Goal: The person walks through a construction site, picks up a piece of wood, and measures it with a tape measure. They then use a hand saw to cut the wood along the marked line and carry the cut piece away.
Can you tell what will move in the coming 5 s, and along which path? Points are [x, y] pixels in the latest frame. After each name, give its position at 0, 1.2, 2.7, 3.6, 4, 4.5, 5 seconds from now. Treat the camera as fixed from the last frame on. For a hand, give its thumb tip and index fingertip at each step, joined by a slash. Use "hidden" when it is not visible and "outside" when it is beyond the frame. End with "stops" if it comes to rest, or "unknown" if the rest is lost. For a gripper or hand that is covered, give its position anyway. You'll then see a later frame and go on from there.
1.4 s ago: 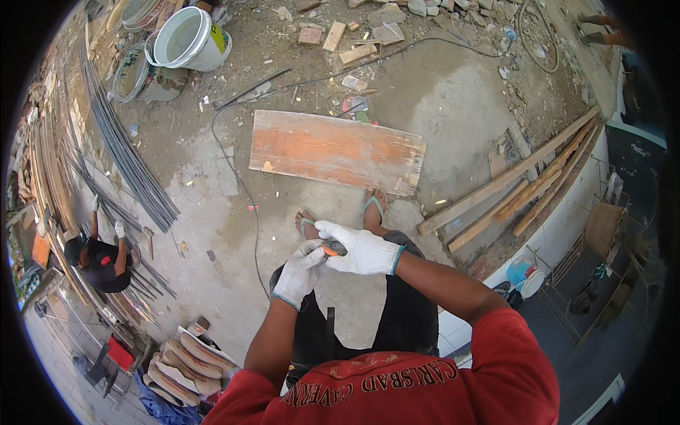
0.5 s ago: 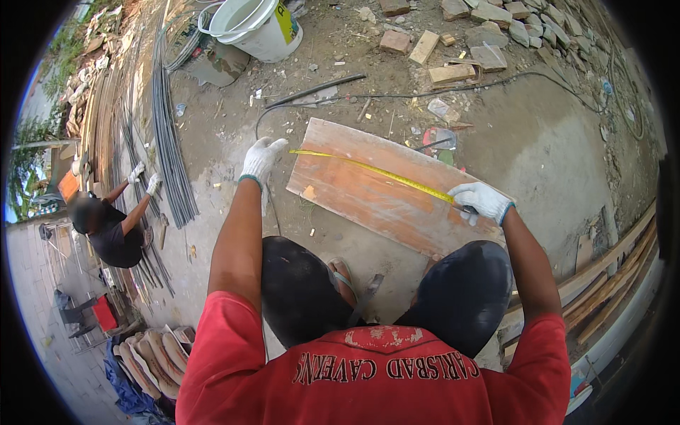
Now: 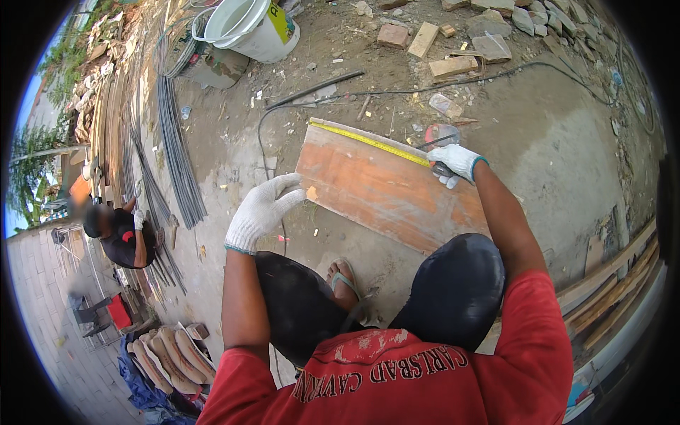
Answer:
orange and black tape measure: [442, 169] [533, 209] [491, 356] hidden hidden hidden [464, 399]
left hand: [303, 195]/[296, 179] [320, 177]/[320, 168] [449, 223]/[469, 209] [366, 166]/[367, 154] [356, 125]/[354, 117] [424, 203]/[418, 190] [405, 200]/[404, 194]
right hand: [428, 156]/[434, 168] [529, 210]/[527, 207] [490, 348]/[500, 358] [529, 353]/[534, 353] [552, 339]/[553, 340] [550, 340]/[547, 342] [529, 385]/[530, 383]

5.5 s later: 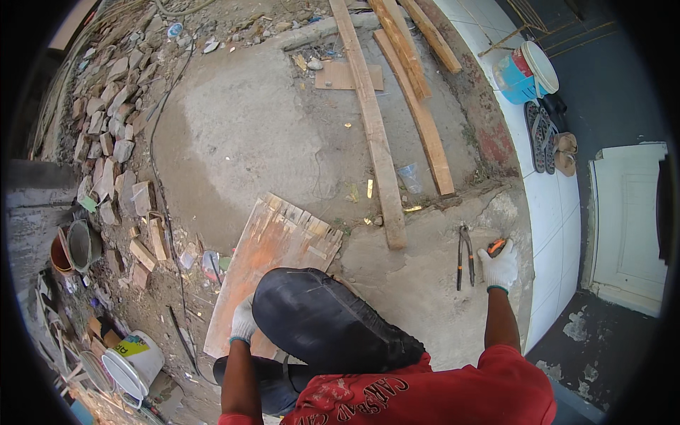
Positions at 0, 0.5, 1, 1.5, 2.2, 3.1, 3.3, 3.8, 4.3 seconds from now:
orange and black tape measure: [496, 248] [317, 265] [273, 302] [312, 233] [252, 254] [245, 244] [249, 202] [271, 178] [276, 180]
left hand: [263, 303]/[264, 298] [290, 283]/[290, 271] [265, 303]/[266, 302] [211, 350]/[214, 347] [226, 343]/[237, 328] [239, 323]/[244, 319] [229, 305]/[220, 306] [237, 256]/[235, 252] [245, 237]/[244, 235]
right hand: [485, 250]/[514, 238] [332, 275]/[318, 251] [281, 314]/[270, 296] [313, 250]/[303, 235] [253, 264]/[257, 251] [246, 251]/[251, 239] [254, 211]/[255, 200] [279, 182]/[271, 171] [284, 186]/[269, 171]

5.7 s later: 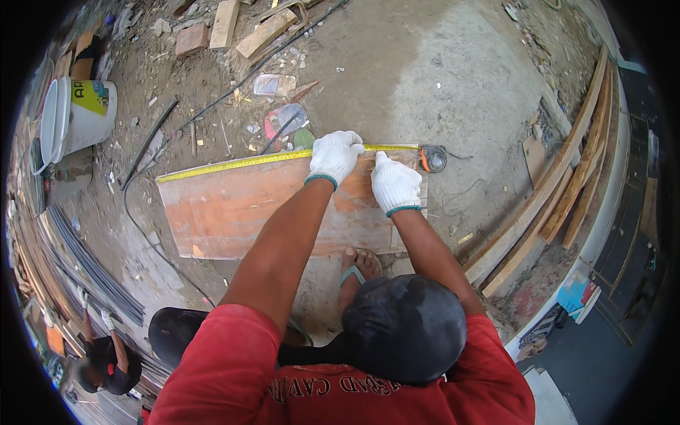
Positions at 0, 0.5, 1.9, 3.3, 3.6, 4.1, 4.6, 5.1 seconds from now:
orange and black tape measure: [432, 159] [434, 159] [428, 156] [424, 248] [425, 249] [431, 248] [453, 254] [439, 255]
left hand: [361, 149]/[357, 146] [361, 149]/[358, 146] [355, 165]/[348, 162] [282, 249]/[282, 245] [284, 247]/[285, 243] [288, 246]/[288, 243] [279, 246]/[278, 245] [268, 246]/[269, 244]
right hand: [381, 168]/[386, 163] [382, 177]/[386, 174] [419, 162]/[423, 146] [440, 245]/[444, 246] [442, 245]/[447, 245] [442, 246]/[448, 244] [437, 246]/[447, 247] [425, 250]/[433, 250]

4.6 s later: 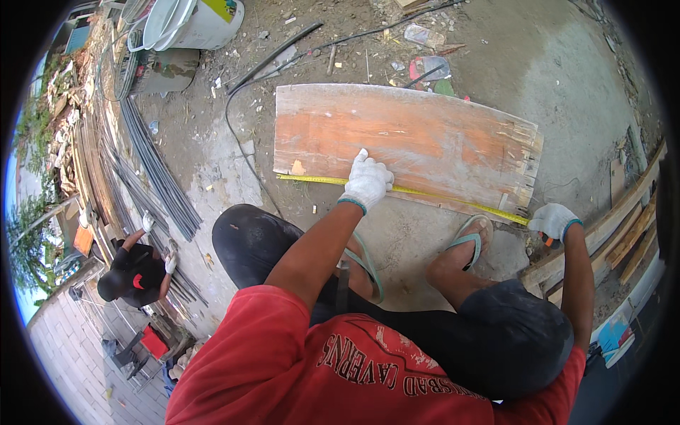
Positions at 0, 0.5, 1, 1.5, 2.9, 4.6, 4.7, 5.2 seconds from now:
orange and black tape measure: [546, 235] [534, 233] [533, 230] [534, 231] [524, 225] stops
left hand: [387, 185]/[385, 185] [377, 181]/[377, 180] [378, 183]/[377, 182] [373, 183]/[372, 183] [457, 201]/[464, 198] stops
right hand: [532, 227]/[538, 232] [520, 228]/[526, 232] [520, 225]/[524, 227] [520, 224]/[526, 228] [529, 213]/[530, 206] [484, 214]/[485, 218] [484, 213]/[485, 216] [481, 219]/[486, 226]

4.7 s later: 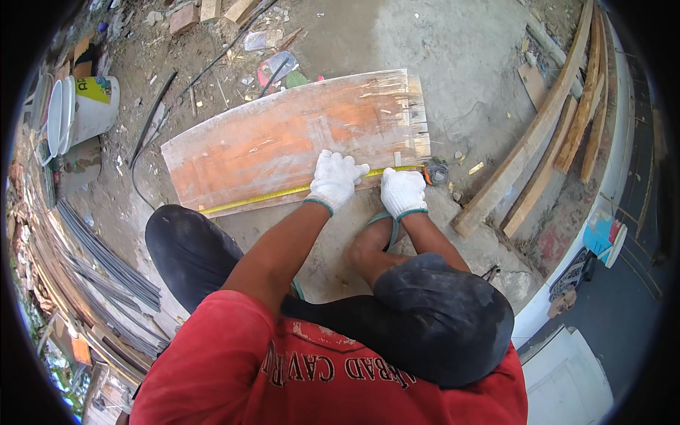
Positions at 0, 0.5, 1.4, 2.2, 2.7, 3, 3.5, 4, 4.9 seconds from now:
worn orange plywood board: [300, 142] [300, 142] [300, 142] [300, 142] [300, 142] [300, 142] [300, 142] [307, 132] [303, 158]
orange and black tape measure: [435, 172] [433, 174] [435, 174] [430, 169] [426, 175] [398, 214] [413, 232] [534, 310] [531, 310]
left hand: [355, 179]/[360, 174] [355, 181]/[361, 175] [357, 180]/[362, 177] [354, 180]/[355, 172] [362, 162]/[362, 154] [323, 125]/[323, 120] [473, 236]/[500, 230] [253, 122]/[254, 110] [263, 154]/[254, 137]
right hand: [388, 180]/[391, 183] [388, 188]/[397, 191] [385, 181]/[393, 185] [401, 171]/[405, 155] [415, 185]/[423, 165] [391, 221]/[398, 211] [422, 214]/[411, 199] [538, 298]/[534, 314] [479, 306]/[490, 304]

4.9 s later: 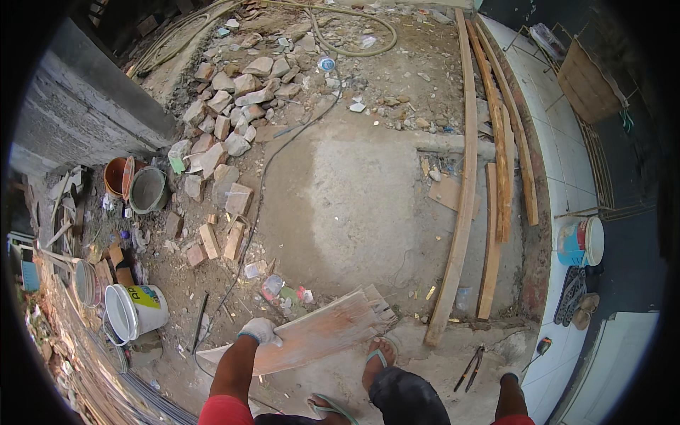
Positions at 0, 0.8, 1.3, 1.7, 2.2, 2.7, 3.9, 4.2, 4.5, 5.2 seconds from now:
worn orange plywood board: [310, 336] [208, 239] [296, 3] outside outside outside outside outside outside outside
left hand: [282, 345]/[274, 334] [191, 367]/[174, 356] outside/[253, 7] outside outside outside outside outside outside outside
right hand: [490, 372]/[504, 363] [525, 225]/[516, 230] [537, 102]/[537, 120] [490, 20]/[497, 34] outside outside outside outside outside outside

